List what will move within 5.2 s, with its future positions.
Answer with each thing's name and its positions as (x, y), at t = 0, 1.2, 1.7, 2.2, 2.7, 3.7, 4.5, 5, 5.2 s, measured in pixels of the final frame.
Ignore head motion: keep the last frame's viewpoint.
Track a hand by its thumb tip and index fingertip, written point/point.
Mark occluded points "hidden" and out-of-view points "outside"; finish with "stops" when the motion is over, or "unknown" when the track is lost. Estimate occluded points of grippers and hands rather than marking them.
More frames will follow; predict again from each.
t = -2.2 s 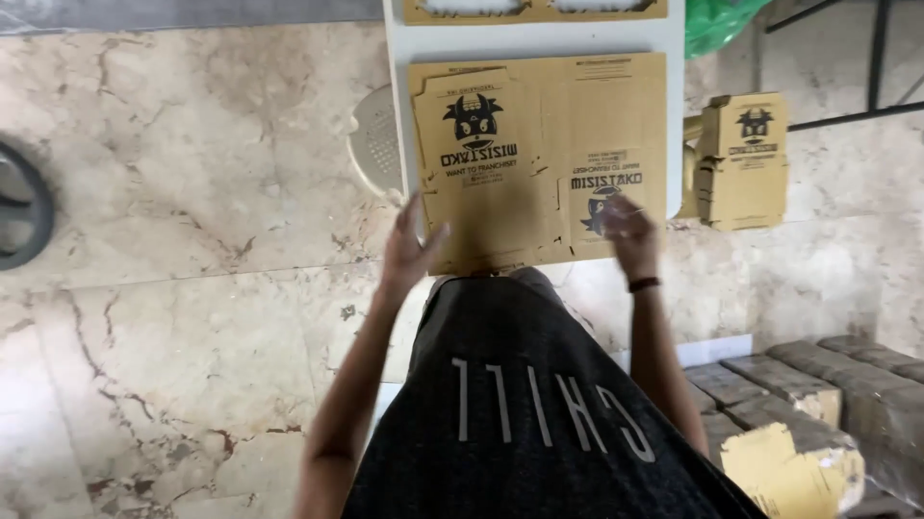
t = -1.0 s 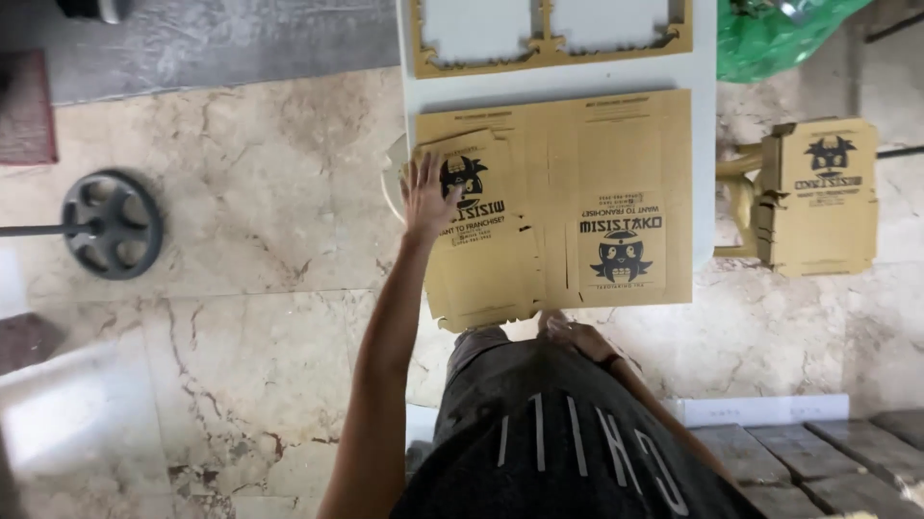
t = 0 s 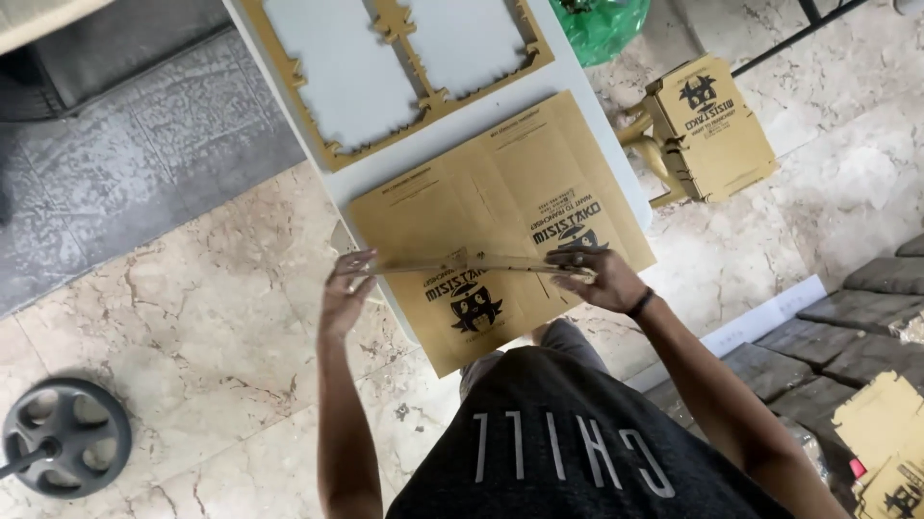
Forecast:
die-cut printed cardboard box blanks: (469, 264) (812, 52) (761, 81) (661, 80) stops
cardboard offcut frames with two windows: (393, 29) (393, 29) (393, 29) (412, 64) (422, 75) (426, 79) stops
left hand: (378, 276)/(372, 252) (738, 53)/(729, 29) (637, 121)/(644, 107) (396, 138)/(396, 120) (387, 140)/(391, 140) (372, 139)/(389, 136) (373, 134)/(388, 127) stops
right hand: (555, 277)/(548, 267) (790, 180)/(776, 200) (707, 139)/(714, 141) (499, 84)/(490, 71) (483, 91)/(487, 91) (487, 93)/(479, 87) (398, 126)/(397, 132) stops

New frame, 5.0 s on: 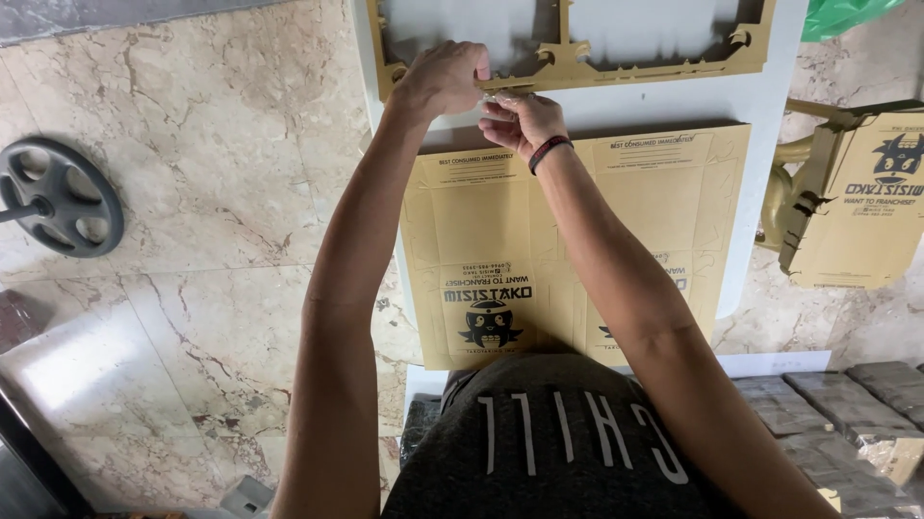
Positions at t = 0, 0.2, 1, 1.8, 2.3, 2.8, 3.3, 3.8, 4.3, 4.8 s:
cardboard offcut frames with two windows: (564, 22) (564, 22) (568, 28) (566, 45) (563, 52) (570, 49) (569, 22) outside (569, 2) outside
left hand: (462, 89)/(484, 79) (465, 86)/(485, 81) (478, 84)/(489, 80) (462, 82)/(484, 85) (454, 80)/(483, 75) (459, 78)/(472, 76) (469, 93)/(491, 90) (426, 110)/(426, 80) (419, 107)/(429, 81) (411, 102)/(414, 93)
right hand: (498, 94)/(494, 99) (498, 96)/(495, 100) (502, 101)/(498, 106) (498, 102)/(496, 106) (498, 107)/(495, 109) (499, 98)/(498, 103) (527, 119)/(529, 137) (732, 78)/(734, 52) (728, 73)/(732, 52) (715, 75)/(726, 53)

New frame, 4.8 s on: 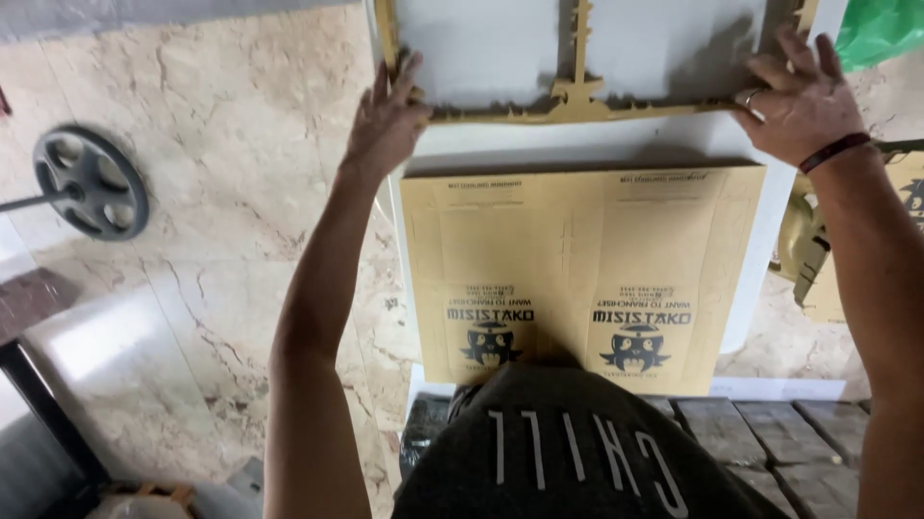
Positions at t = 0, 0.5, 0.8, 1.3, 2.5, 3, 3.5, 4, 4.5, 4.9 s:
cardboard offcut frames with two windows: (580, 32) (580, 7) outside outside outside outside outside outside outside outside
left hand: (422, 131)/(424, 123) (398, 87)/(376, 53) (397, 67)/(399, 67) (398, 67)/(393, 60) (433, 148)/(435, 94) (441, 133)/(443, 124) (438, 134)/(443, 117) (617, 128)/(625, 111) (634, 110)/(645, 95) (627, 106)/(646, 95)
right hand: (728, 119)/(740, 98) (756, 96)/(783, 65) (782, 58)/(797, 43) (785, 57)/(800, 41) (812, 90)/(851, 56) (759, 109)/(747, 106) (750, 106)/(741, 101) (749, 111)/(750, 99) (750, 109)/(754, 84) (757, 109)/(761, 83)

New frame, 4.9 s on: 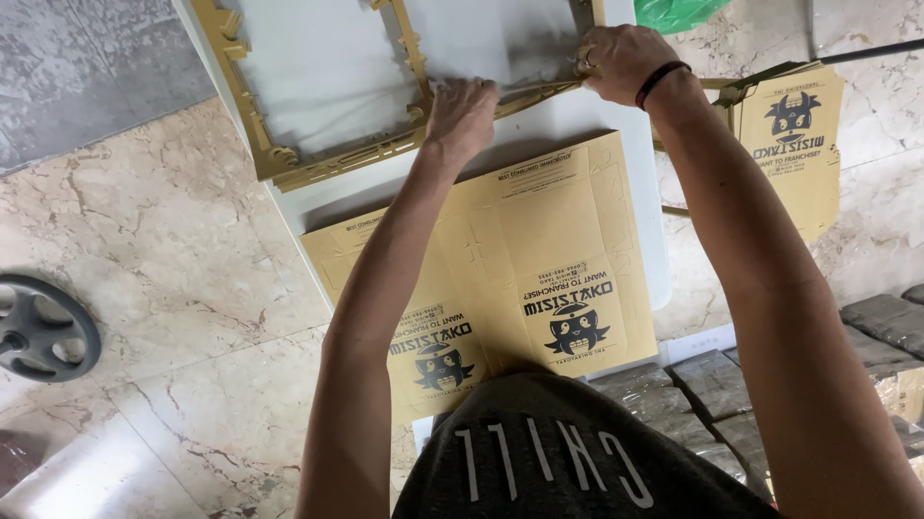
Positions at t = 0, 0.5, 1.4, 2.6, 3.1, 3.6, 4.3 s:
large cardboard sheet with two printed logos: (484, 277) (484, 277) (484, 277) (484, 277) (484, 277) (502, 273) (499, 277)
left hand: (477, 110)/(490, 96) (465, 110)/(483, 107) (470, 112)/(482, 114) (452, 162)/(422, 115) (413, 382)/(379, 375) (412, 392)/(388, 387) (410, 393)/(374, 379)
right hand: (587, 81)/(584, 58) (586, 77)/(582, 57) (594, 85)/(586, 64) (658, 130)/(672, 100) (638, 312)/(654, 288) (639, 296)/(650, 281) (643, 307)/(662, 286)

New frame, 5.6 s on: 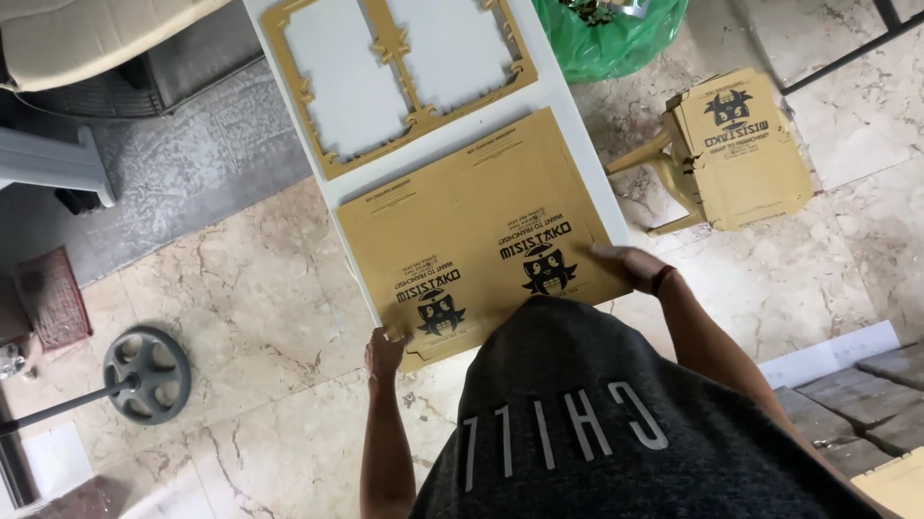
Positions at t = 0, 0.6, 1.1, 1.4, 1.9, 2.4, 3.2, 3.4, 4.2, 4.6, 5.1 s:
large cardboard sheet with two printed logos: (484, 238) (475, 233) (476, 259) (477, 256) (481, 254) (481, 251) (471, 254) (477, 257) (470, 259) (475, 257) (473, 251)
left hand: (414, 331)/(388, 326) (400, 344)/(390, 337) (419, 361)/(393, 345) (559, 307)/(542, 263) (577, 311)/(582, 248) (577, 304)/(584, 248) (566, 258)/(563, 201) (566, 258)/(563, 199) (580, 224)/(537, 181) (584, 233)/(541, 184) (571, 238)/(542, 187)
right hand: (586, 247)/(594, 244) (584, 268)/(590, 277) (603, 294)/(611, 306) (594, 315)/(590, 324) (586, 314)/(590, 339) (594, 309)/(599, 321) (582, 248)/(580, 267) (587, 235)/(582, 255) (591, 231)/(601, 251) (589, 220)/(587, 247) (585, 214)/(584, 240)

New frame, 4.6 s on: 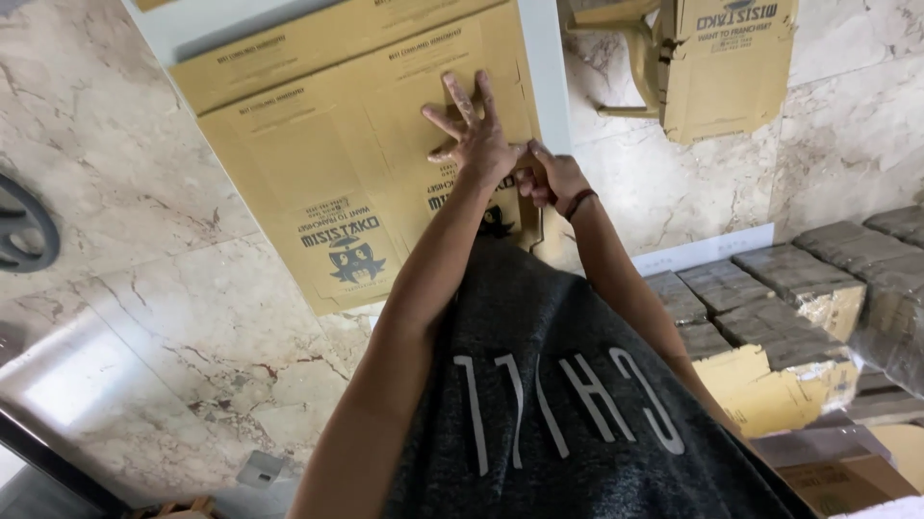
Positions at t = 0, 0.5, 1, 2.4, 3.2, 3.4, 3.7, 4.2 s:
left hand: (521, 145)/(477, 68) (505, 145)/(478, 70) (480, 145)/(488, 69) (483, 31)/(484, 24) (494, 33)/(487, 30) (490, 16)/(484, 29) (475, 17)/(481, 4) (286, 223)/(243, 226)
right hand: (529, 135)/(520, 171) (524, 133)/(517, 170) (511, 100)/(527, 130) (496, 22)/(494, 58) (489, 16)/(490, 46) (489, 26)/(489, 57) (486, 12)/(487, 48) (571, 86)/(574, 90)

